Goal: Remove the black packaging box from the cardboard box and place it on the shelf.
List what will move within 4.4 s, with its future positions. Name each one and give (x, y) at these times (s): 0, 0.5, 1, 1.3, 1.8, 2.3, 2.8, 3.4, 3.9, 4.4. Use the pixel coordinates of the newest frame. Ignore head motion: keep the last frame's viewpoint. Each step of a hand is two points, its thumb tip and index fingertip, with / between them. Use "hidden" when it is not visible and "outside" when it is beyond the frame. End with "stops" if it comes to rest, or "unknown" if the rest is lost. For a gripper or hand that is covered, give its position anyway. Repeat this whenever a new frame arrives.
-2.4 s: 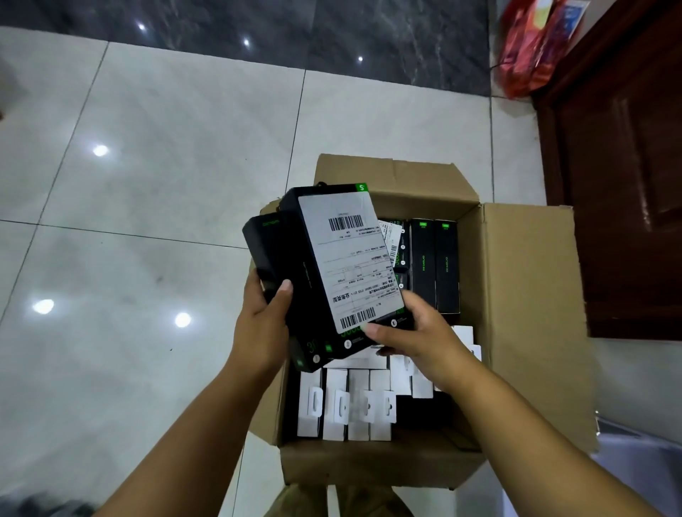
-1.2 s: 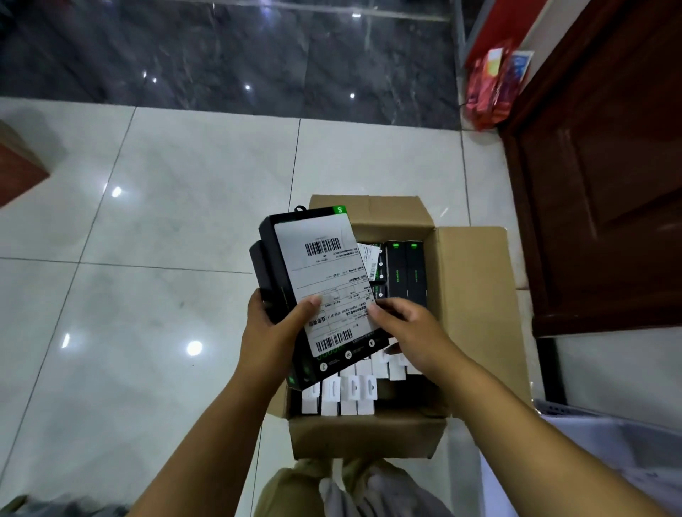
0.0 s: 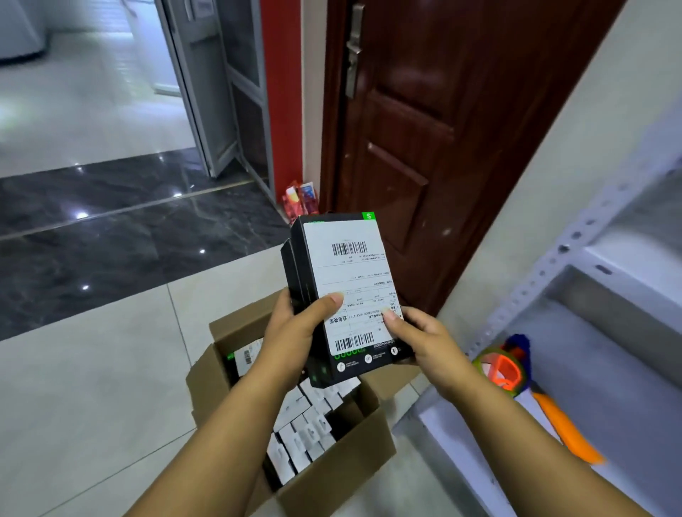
stack of two black boxes with shipping label: (345, 295) (599, 408) hidden hidden hidden hidden hidden hidden hidden hidden
left hand: (337, 300)/(324, 284) (608, 433)/(562, 389) unknown
right hand: (383, 312)/(374, 316) outside/(653, 445) unknown

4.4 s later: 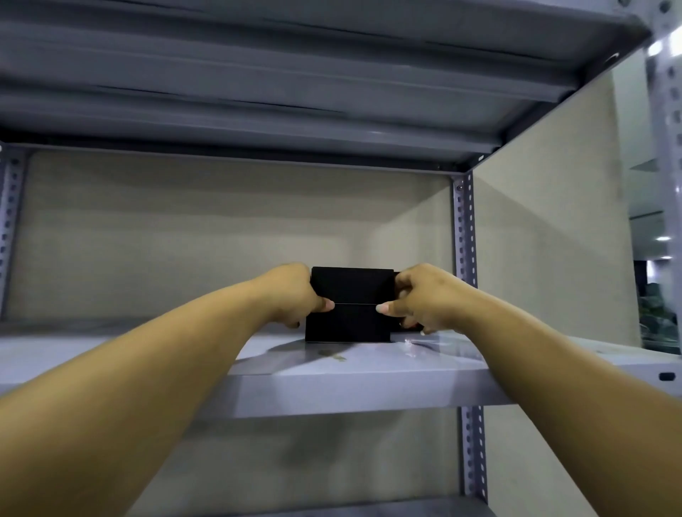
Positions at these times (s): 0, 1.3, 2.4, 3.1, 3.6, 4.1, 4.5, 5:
left hand: (332, 301)/(322, 301) (273, 318)/(321, 307) (326, 294)/(329, 272) outside/(251, 503) outside unknown
right hand: (377, 308)/(386, 310) (398, 314)/(353, 304) (373, 284)/(375, 274) (337, 457)/(339, 460) outside unknown

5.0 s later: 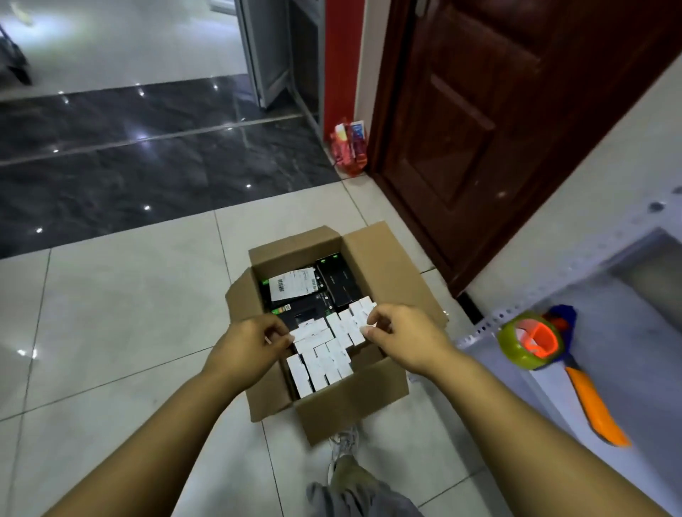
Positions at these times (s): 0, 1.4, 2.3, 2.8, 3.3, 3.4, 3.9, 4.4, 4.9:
black box with green and orange stickers: (299, 312) (299, 312) (298, 317) (300, 310) (302, 288) (296, 281) (266, 292) (219, 300) (232, 302)
left hand: (291, 334)/(289, 338) (266, 303)/(250, 294) (264, 309)/(249, 298) (265, 306)/(248, 295) (274, 301)/(258, 293) (278, 294)/(262, 289) (254, 287)/(248, 287) (219, 291)/(196, 297) (239, 296)/(215, 300)
right hand: (361, 324)/(367, 324) (302, 298)/(305, 299) (302, 312)/(305, 295) (310, 310)/(307, 290) (314, 293)/(320, 278) (310, 288)/(315, 272) (285, 290)/(283, 283) (292, 290)/(292, 289) (293, 285)/(297, 273)

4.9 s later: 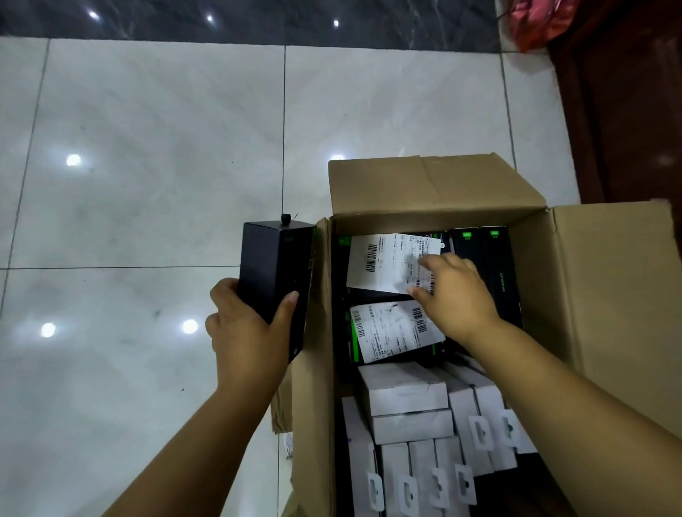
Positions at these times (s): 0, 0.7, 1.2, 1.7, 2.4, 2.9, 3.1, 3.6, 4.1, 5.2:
black box with green and orange stickers: (276, 288) (280, 288) (276, 302) (294, 355) hidden hidden hidden hidden hidden hidden
black box with white shipping label: (392, 263) (391, 271) (392, 299) (479, 360) hidden hidden hidden hidden hidden hidden
left hand: (293, 291)/(241, 279) (297, 291)/(248, 280) (292, 305)/(242, 292) (301, 353)/(239, 328) unknown
right hand: (407, 283)/(418, 252) (391, 296)/(409, 234) (406, 303)/(416, 265) (458, 349)/(500, 302) unknown

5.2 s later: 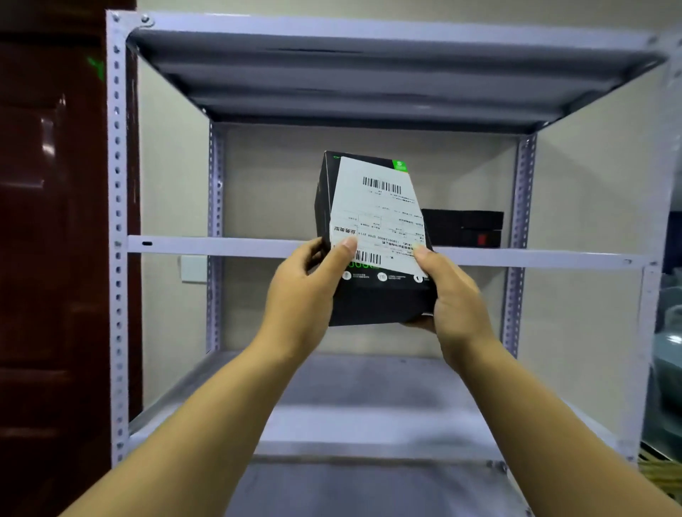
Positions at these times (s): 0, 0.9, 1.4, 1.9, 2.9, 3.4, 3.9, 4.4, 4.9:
black box with green and orange stickers: (373, 311) (380, 236) (371, 230) (385, 232) (409, 233) (408, 233) (403, 233) stops
black box with white shipping label: (376, 226) (384, 207) (374, 203) (387, 208) (410, 212) (408, 212) (403, 214) (401, 215) (398, 214)
left hand: (353, 238)/(351, 238) (354, 172)/(364, 205) (361, 214)/(356, 221) (382, 218)/(365, 224) (391, 214)/(384, 204) (368, 223)/(401, 224) (370, 227)/(393, 225) (370, 228)/(390, 226) (382, 224)/(385, 212)
right hand: (414, 247)/(396, 254) (398, 172)/(394, 212) (383, 207)/(387, 216) (396, 220)/(402, 219) (434, 210)/(440, 196) (435, 232)/(414, 220) (432, 234)/(411, 223) (430, 237)/(410, 225) (420, 225)/(416, 219)

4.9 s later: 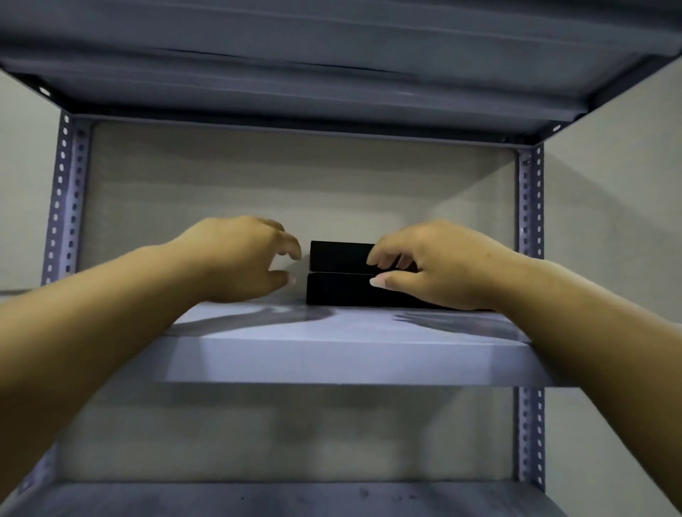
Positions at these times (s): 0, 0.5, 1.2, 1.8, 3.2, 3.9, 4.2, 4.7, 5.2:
left hand: (297, 274)/(308, 252) (227, 286)/(223, 275) unknown
right hand: (369, 278)/(364, 265) (295, 299)/(301, 303) unknown

